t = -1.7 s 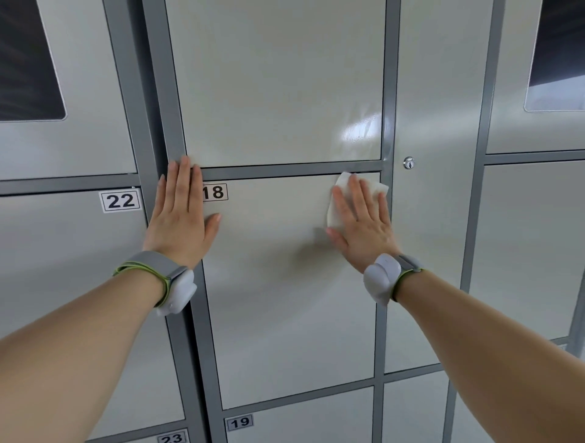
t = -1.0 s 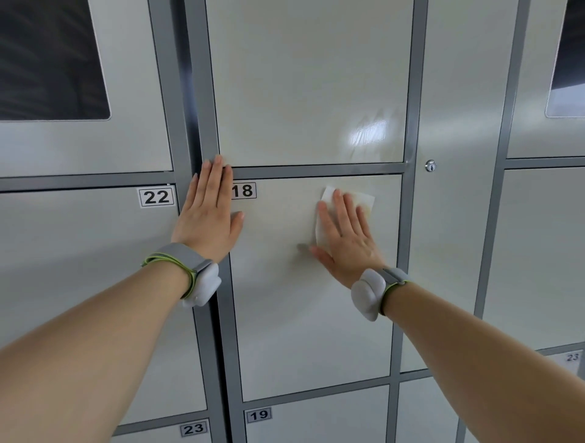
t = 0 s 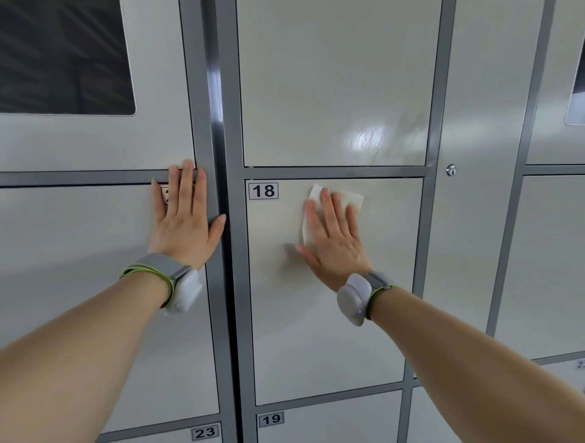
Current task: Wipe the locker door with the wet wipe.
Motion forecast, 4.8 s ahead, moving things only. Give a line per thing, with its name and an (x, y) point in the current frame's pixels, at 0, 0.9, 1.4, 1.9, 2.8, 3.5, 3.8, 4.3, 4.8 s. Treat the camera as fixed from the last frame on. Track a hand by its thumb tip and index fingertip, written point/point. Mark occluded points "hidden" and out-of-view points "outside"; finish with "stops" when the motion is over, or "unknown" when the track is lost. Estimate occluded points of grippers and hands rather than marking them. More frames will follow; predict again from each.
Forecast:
white wet wipe: (331, 213) (297, 213) (286, 214) (276, 221) (271, 233) (297, 255) (308, 254) (328, 257) (355, 260)
left hand: (221, 212)/(195, 171) (220, 209)/(196, 168) (217, 210)/(197, 169) (200, 228)/(189, 189) (196, 232)/(188, 193) (205, 230)/(187, 190) (209, 229)/(187, 190) (241, 251)/(226, 214) (264, 253)/(239, 215)
right hand: (296, 240)/(311, 202) (261, 239)/(277, 200) (251, 242)/(265, 199) (248, 255)/(256, 212) (242, 269)/(253, 224) (274, 287)/(279, 245) (277, 287)/(291, 245) (297, 289)/(309, 243) (324, 286)/(339, 248)

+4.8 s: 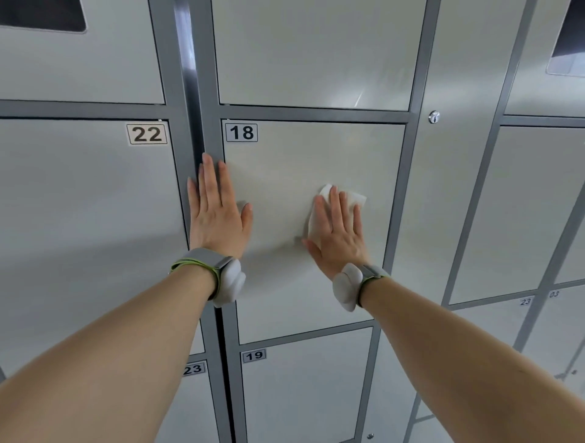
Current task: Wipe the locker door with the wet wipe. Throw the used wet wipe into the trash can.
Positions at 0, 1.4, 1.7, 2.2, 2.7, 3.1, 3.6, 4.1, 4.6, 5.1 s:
white wet wipe: (335, 209) (382, 178) (381, 207) (373, 226) (347, 225) (315, 245) (288, 246) (255, 246) (218, 308) outside
left hand: (244, 201)/(217, 161) (249, 196)/(215, 162) (248, 196)/(215, 162) (250, 197)/(215, 162) (223, 237)/(208, 195) (221, 245)/(206, 198) (189, 257)/(180, 209) (171, 263)/(160, 213) (134, 324)/(121, 280) outside
right hand: (304, 235)/(320, 198) (349, 184)/(380, 158) (346, 211)/(378, 186) (338, 230)/(371, 205) (310, 238)/(340, 208) (284, 273)/(297, 231) (266, 279)/(269, 235) (248, 296)/(239, 253) (223, 322)/(206, 305) outside

